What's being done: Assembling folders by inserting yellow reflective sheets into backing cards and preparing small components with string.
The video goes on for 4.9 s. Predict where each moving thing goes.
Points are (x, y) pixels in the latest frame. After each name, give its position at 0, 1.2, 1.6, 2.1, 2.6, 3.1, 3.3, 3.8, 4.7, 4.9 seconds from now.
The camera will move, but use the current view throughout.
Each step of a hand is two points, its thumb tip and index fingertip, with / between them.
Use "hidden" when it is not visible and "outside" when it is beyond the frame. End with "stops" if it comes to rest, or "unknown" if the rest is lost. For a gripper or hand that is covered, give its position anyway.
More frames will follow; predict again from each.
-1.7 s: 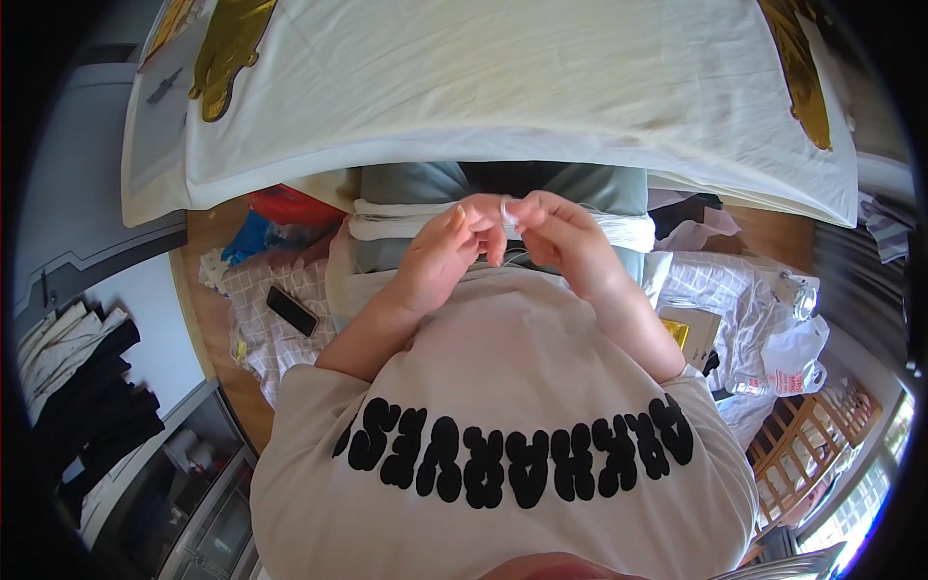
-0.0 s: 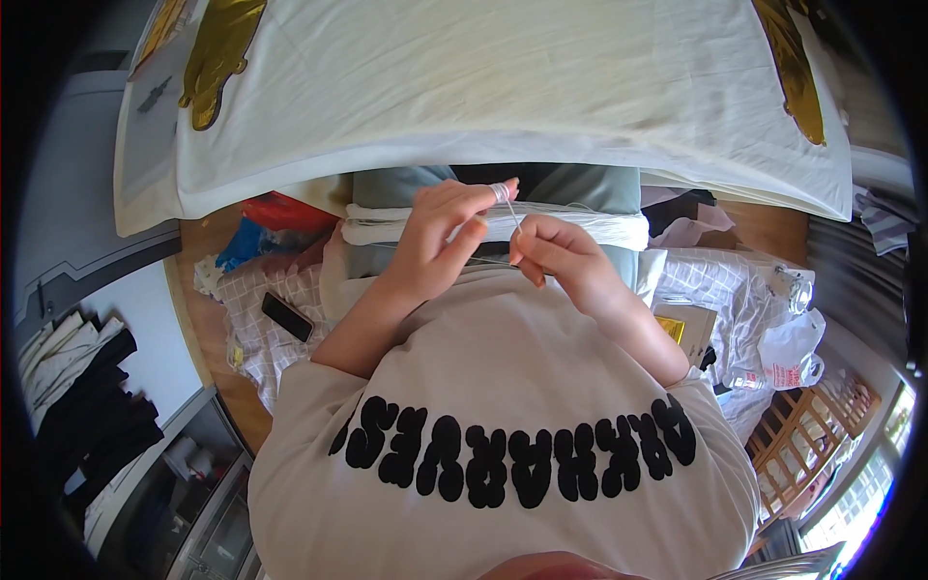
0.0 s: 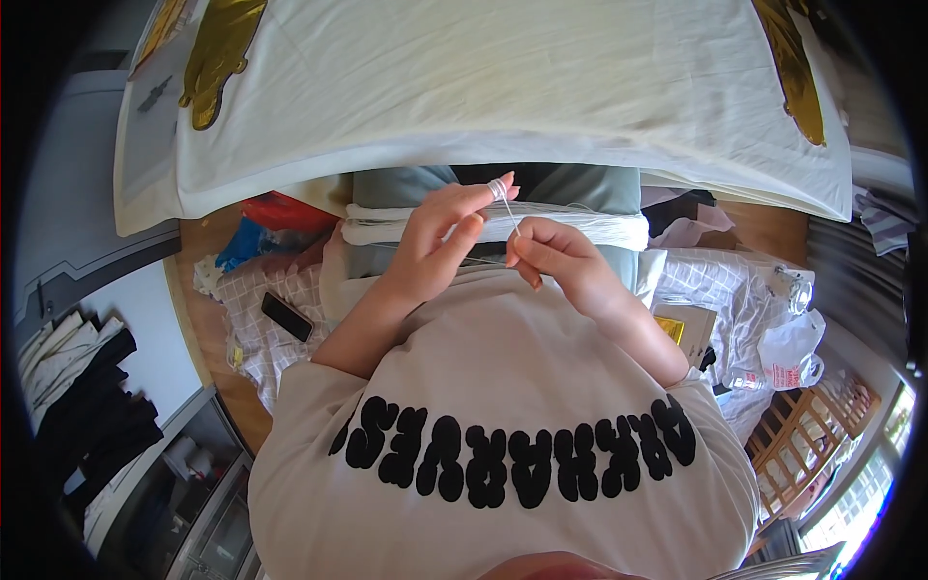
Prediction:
white string: (499, 191) (488, 284) (473, 283) (497, 242) (496, 206) (483, 280) (514, 226) (516, 239) (518, 261) (506, 255)
left hand: (481, 216)/(502, 208) (486, 284)/(495, 271) (440, 288)/(471, 291) (505, 297)/(481, 246) (497, 275)/(506, 222) (458, 266)/(474, 274) (506, 262)/(516, 228) (515, 263)/(525, 246) (515, 271)/(503, 253) (505, 264)/(477, 242)
right hand: (522, 236)/(518, 262) (535, 249)/(525, 274) (526, 262)/(523, 293) (498, 282)/(503, 305) (506, 275)/(506, 304) (515, 256)/(511, 289) (518, 253)/(509, 284) (526, 250)/(531, 218) (531, 273)/(540, 259) (541, 244)/(523, 221)

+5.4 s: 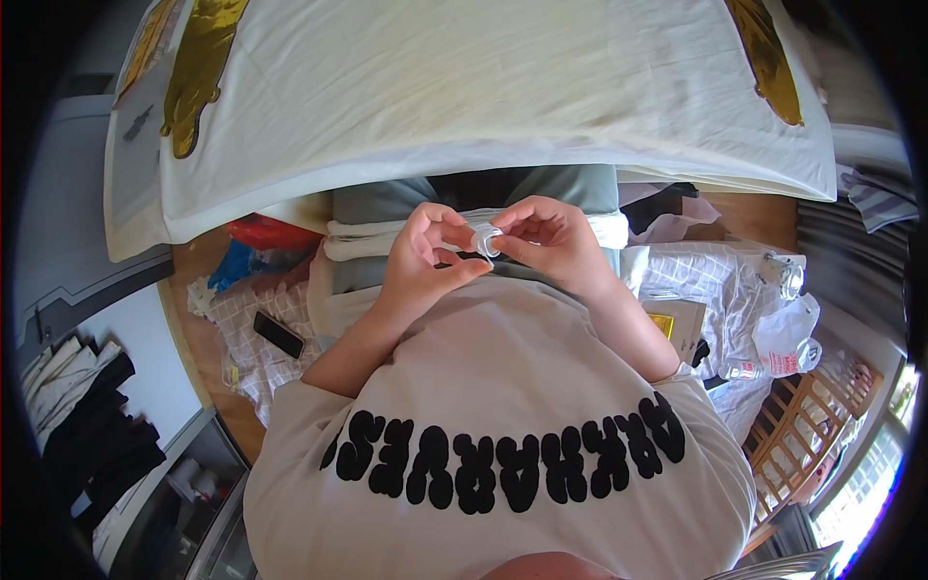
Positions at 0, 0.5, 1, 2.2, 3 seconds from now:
white string: (487, 241) (497, 224) (725, 193) (822, 104) (822, 104)
left hand: (481, 260)/(460, 222) (492, 237)/(478, 207) (443, 225)/(458, 213) (282, 437)/(456, 406) (257, 539)/(333, 577)
right hand: (502, 245)/(495, 226) (513, 234)/(512, 214) (728, 206)/(740, 189) (838, 142)/(840, 133) (557, 212)/(559, 204)

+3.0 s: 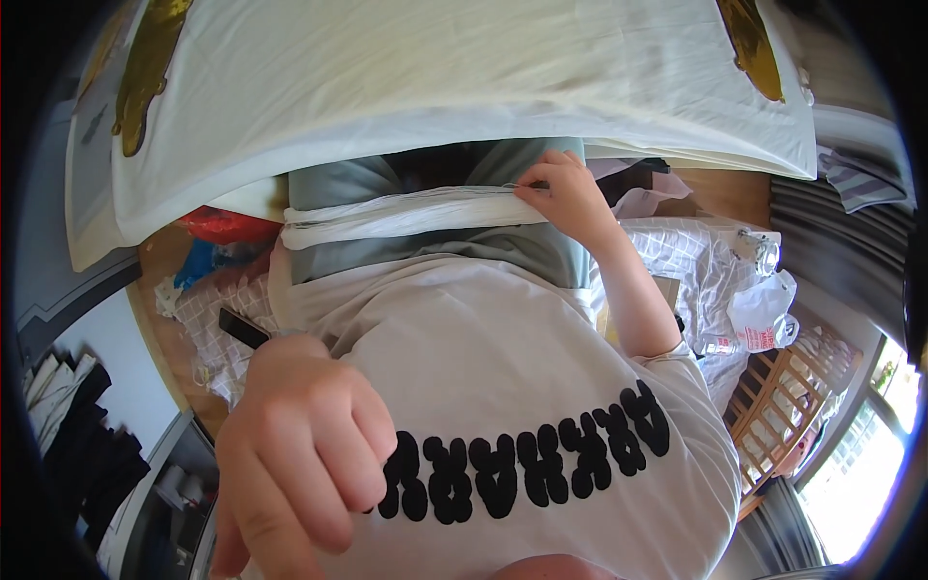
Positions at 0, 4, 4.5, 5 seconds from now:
white string: hidden (252, 216) (441, 218) (439, 251)
left hand: (232, 565)/outside (115, 323)/(120, 309) (260, 262)/(263, 273) (332, 267)/(316, 239)

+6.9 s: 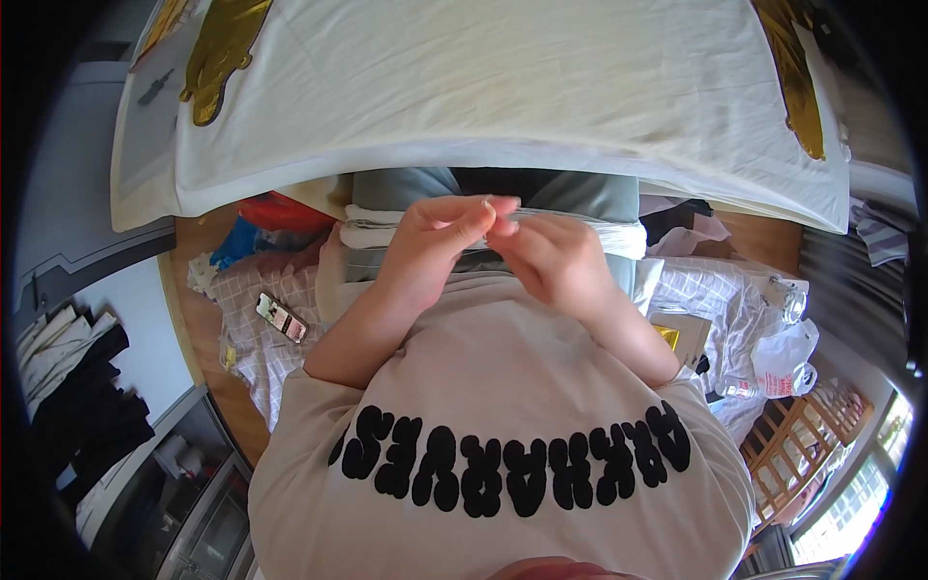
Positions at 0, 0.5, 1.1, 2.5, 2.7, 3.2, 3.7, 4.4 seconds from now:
white string: (494, 212) (500, 211) (486, 273) (457, 240) (490, 261) (494, 265) (488, 251) (501, 251)
left hand: (486, 207)/(505, 213) (454, 204)/(502, 201) (466, 252)/(505, 269) (389, 276)/(458, 284) (458, 341)/(476, 288) (407, 281)/(489, 298) (461, 306)/(488, 253) (483, 254)/(489, 248)
right hand: (505, 249)/(500, 239) (516, 212)/(510, 230) (527, 239)/(519, 261) (527, 297)/(535, 314) (548, 284)/(554, 304) (549, 282)/(553, 302) (549, 284)/(552, 300) (536, 262)/(540, 277)

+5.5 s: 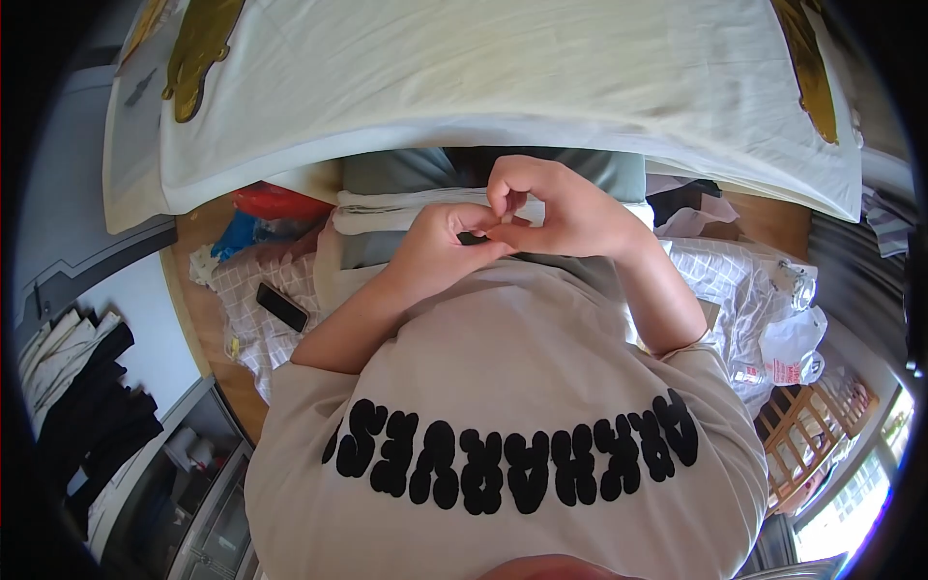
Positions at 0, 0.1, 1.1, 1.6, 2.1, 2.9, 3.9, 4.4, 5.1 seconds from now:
white string: (480, 232) (485, 233) (521, 237) (625, 218) (854, 144) hidden hidden hidden hidden
left hand: (503, 240)/(510, 224) (503, 252)/(509, 240) (521, 248)/(500, 222) (526, 258)/(518, 204) (500, 230)/(503, 214) (432, 165)/(429, 155) (501, 187)/(492, 182) (502, 196)/(508, 182) (497, 195)/(498, 177)
right hand: (505, 233)/(506, 217) (504, 243)/(513, 223) (545, 238)/(525, 215) (654, 217)/(656, 190) (862, 152)/(873, 148) (873, 177)/(874, 168) unknown

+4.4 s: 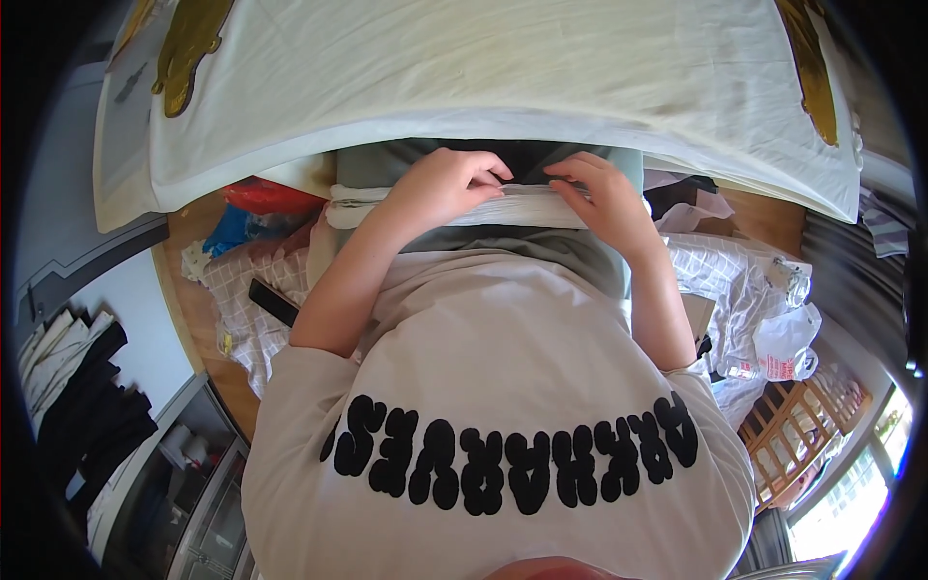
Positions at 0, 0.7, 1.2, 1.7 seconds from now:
left hand: (498, 191)/(504, 176) (493, 190)/(494, 172) (491, 193)/(480, 167) (486, 189)/(472, 172)
right hand: (561, 183)/(555, 171) (514, 192)/(510, 184) (513, 191)/(511, 184) (514, 184)/(511, 179)

